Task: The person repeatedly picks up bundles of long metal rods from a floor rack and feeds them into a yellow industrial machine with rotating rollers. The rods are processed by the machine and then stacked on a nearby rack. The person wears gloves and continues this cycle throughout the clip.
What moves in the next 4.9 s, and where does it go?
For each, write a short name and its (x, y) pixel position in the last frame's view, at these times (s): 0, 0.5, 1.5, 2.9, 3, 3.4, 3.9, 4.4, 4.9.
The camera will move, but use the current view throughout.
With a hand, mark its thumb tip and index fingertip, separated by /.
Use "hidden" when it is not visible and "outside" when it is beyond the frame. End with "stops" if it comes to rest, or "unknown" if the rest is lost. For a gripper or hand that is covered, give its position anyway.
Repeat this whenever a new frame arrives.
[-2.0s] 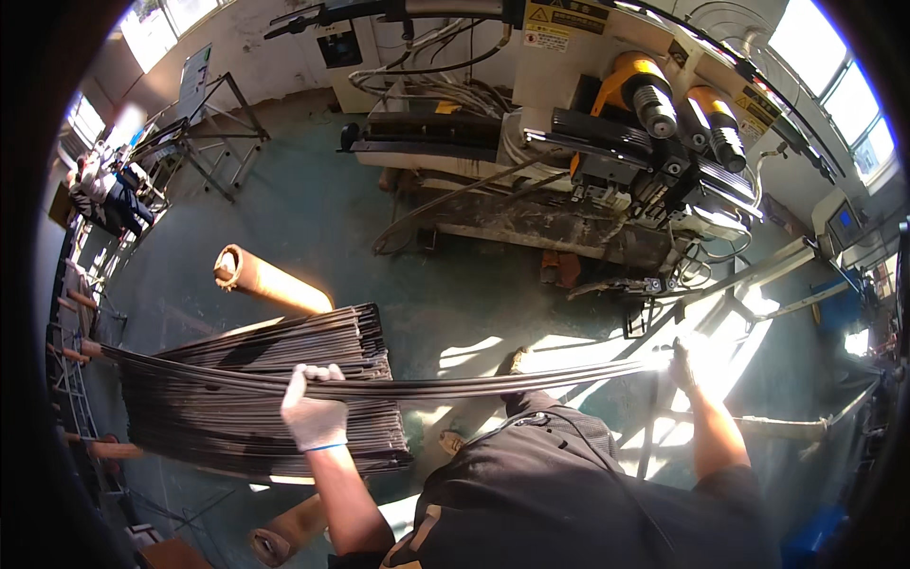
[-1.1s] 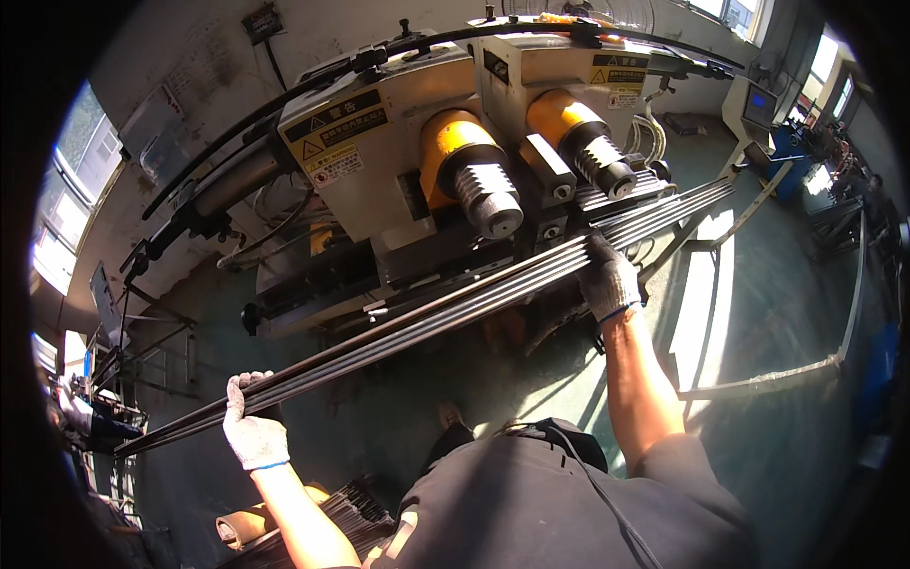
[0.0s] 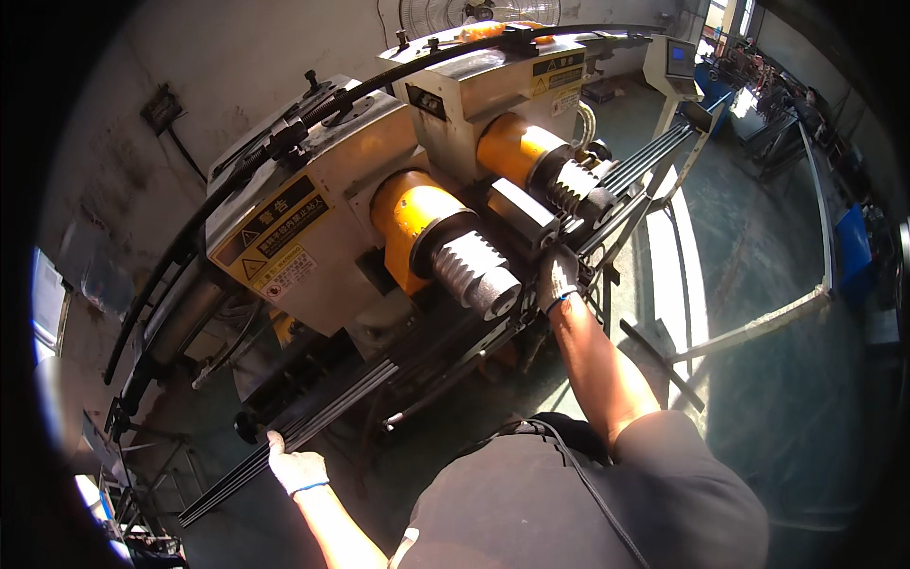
bundle of long dark metal rods: (491, 306) (466, 319) (302, 434) (255, 480) (252, 481) (244, 464) (403, 327) (449, 307) (449, 307)
left hand: (269, 431)/(284, 423) (285, 446)/(286, 432) (224, 492)/(225, 483) (218, 512)/(204, 503) (218, 513)/(205, 503) (208, 516)/(203, 501) (236, 533)/(238, 512) (383, 471)/(372, 459) (354, 463)/(355, 453)
right hand: (539, 233)/(529, 246) (586, 282)/(567, 282) (565, 392)/(567, 392) (521, 403)/(533, 411) (522, 404)/(535, 413) (521, 400)/(529, 412) (521, 394)/(530, 405) (571, 338)/(576, 338) (553, 356)/(557, 359)

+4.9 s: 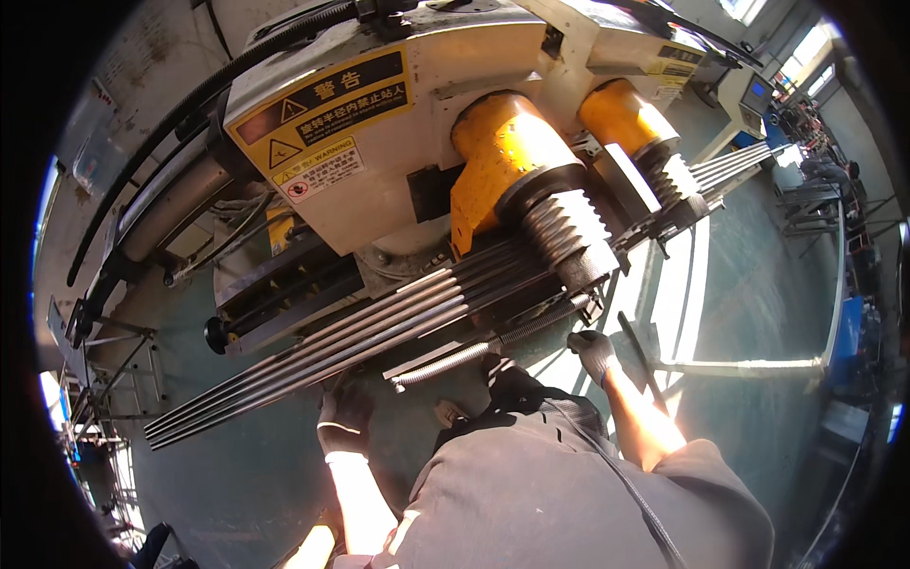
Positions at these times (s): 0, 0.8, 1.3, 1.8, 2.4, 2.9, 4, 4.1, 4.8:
bundle of long dark metal rods: (533, 265) (630, 248) (677, 251) (658, 252) (661, 246) (650, 246) (656, 253) (655, 253) (663, 246)
left hand: (338, 391)/(342, 380) (216, 385)/(229, 364) (110, 189)/(117, 147) outside outside outside outside outside outside
right hand: (578, 341)/(578, 345) (610, 236)/(611, 222) (624, 213)/(603, 219) (615, 231)/(617, 198) (635, 210)/(634, 182) (618, 223)/(624, 188) (609, 224)/(602, 221) (609, 223)/(601, 221) (607, 230)/(596, 228)

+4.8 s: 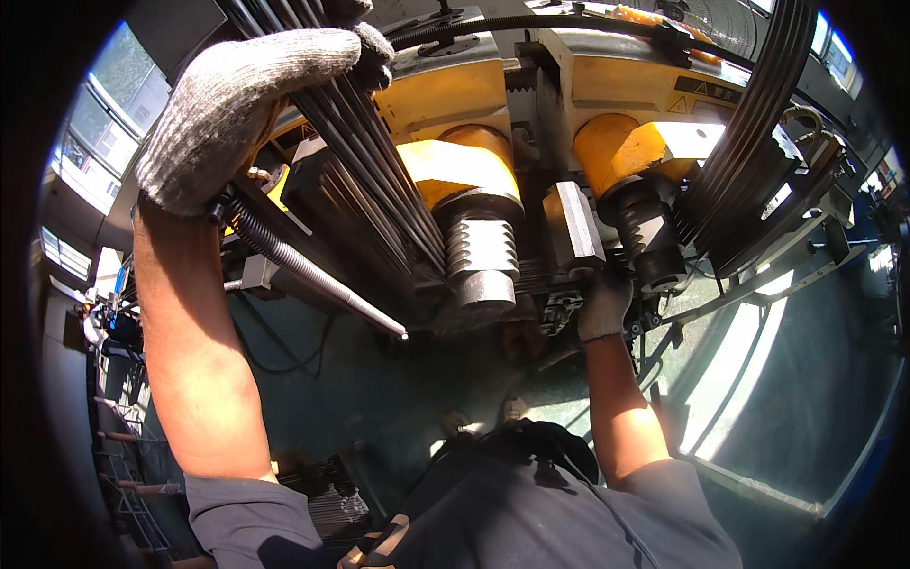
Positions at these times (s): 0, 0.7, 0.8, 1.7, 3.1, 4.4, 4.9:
bundle of long dark metal rods: (557, 279) (580, 343) (558, 389) outside hidden hidden hidden
left hand: (325, 50)/(345, 39) (291, 181)/(297, 148) (205, 370)/(184, 347) unknown
right hand: (588, 266)/(575, 262) (616, 284)/(604, 273) (602, 312)/(599, 295) outside (360, 544)/(344, 524) (319, 509)/(324, 495) (328, 525)/(344, 517)

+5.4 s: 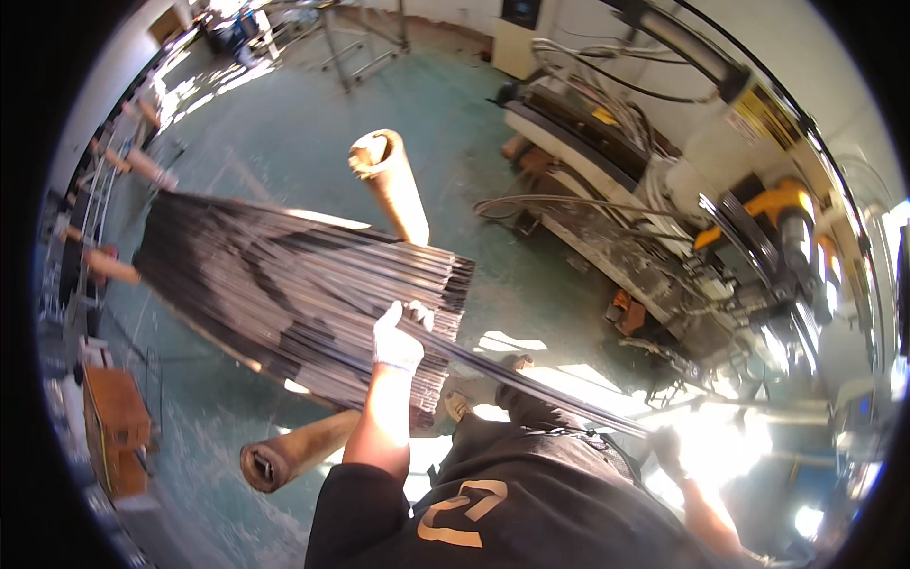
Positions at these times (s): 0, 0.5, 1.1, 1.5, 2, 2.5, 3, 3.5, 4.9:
bundle of long dark metal rods: (419, 336) (644, 335) (753, 277) (745, 255) (761, 259) (757, 256) (744, 255) (778, 195) (785, 172)
left hand: (392, 302)/(403, 304) (547, 192)/(552, 190) (634, 87)/(643, 89) (655, 136)/(662, 144) (620, 106)/(628, 119) (643, 136)/(640, 150) (659, 148)/(661, 165) (622, 108)/(627, 117) (467, 56)/(482, 63)
right hand: (655, 441)/(659, 438) (756, 406)/(756, 401) (790, 341)/(786, 333) (793, 308)/(789, 296) (760, 309)/(764, 311) (784, 305)/(778, 298) (770, 333)/(760, 327) (703, 364)/(698, 362) (676, 324)/(669, 332)

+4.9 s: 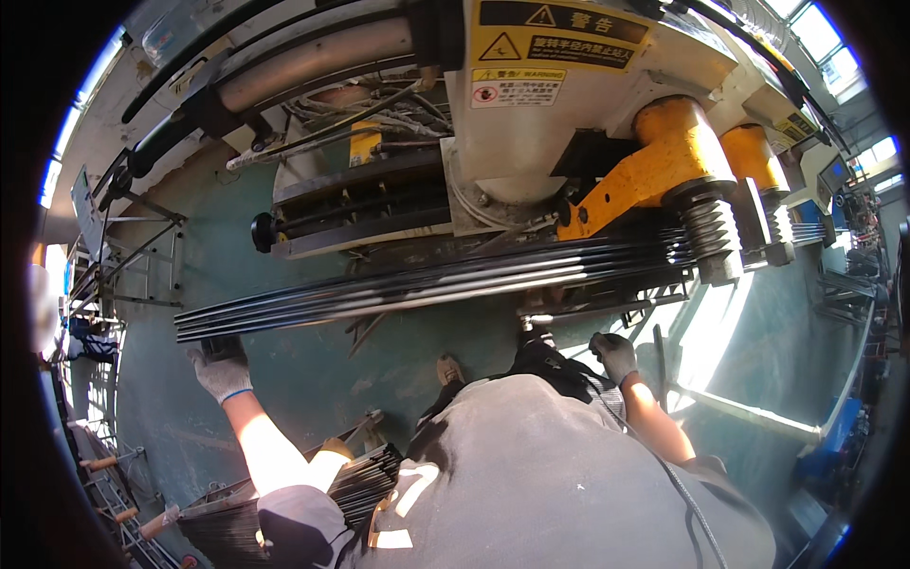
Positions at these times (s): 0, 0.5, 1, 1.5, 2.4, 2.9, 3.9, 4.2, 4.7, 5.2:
bundle of long dark metal rods: (661, 252) (675, 255) (675, 255) (727, 254) (768, 270) (752, 257) (746, 253) (750, 255) (758, 257) (745, 259)
left hand: (191, 347)/(204, 322) (414, 346)/(428, 339) (408, 300)/(425, 286) (321, 308)/(342, 309) outside (817, 69)/(802, 48) (828, 92)/(812, 64) (835, 99)/(817, 69) unknown
right hand: (595, 336)/(593, 347) (642, 324)/(644, 326) (644, 315)/(641, 316) (736, 251)/(722, 240) (722, 219)/(713, 208) (733, 218)/(727, 199) (729, 218)/(726, 200) (737, 218)/(727, 202) (728, 221)/(717, 210) (698, 227)/(694, 221)

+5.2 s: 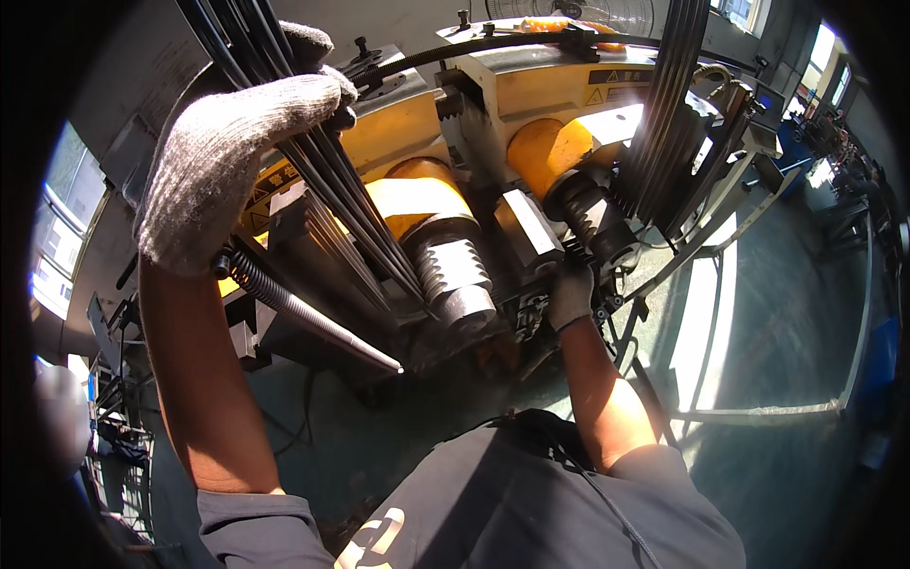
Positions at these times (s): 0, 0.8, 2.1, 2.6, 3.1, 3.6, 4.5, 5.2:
bundle of long dark metal rods: (529, 282) (536, 277) outside hidden hidden hidden hidden hidden
left hand: (286, 110)/(313, 95) (273, 114)/(285, 95) unknown
right hand: (541, 261)/(541, 256) (551, 260)/(537, 264) outside/(384, 555) unknown

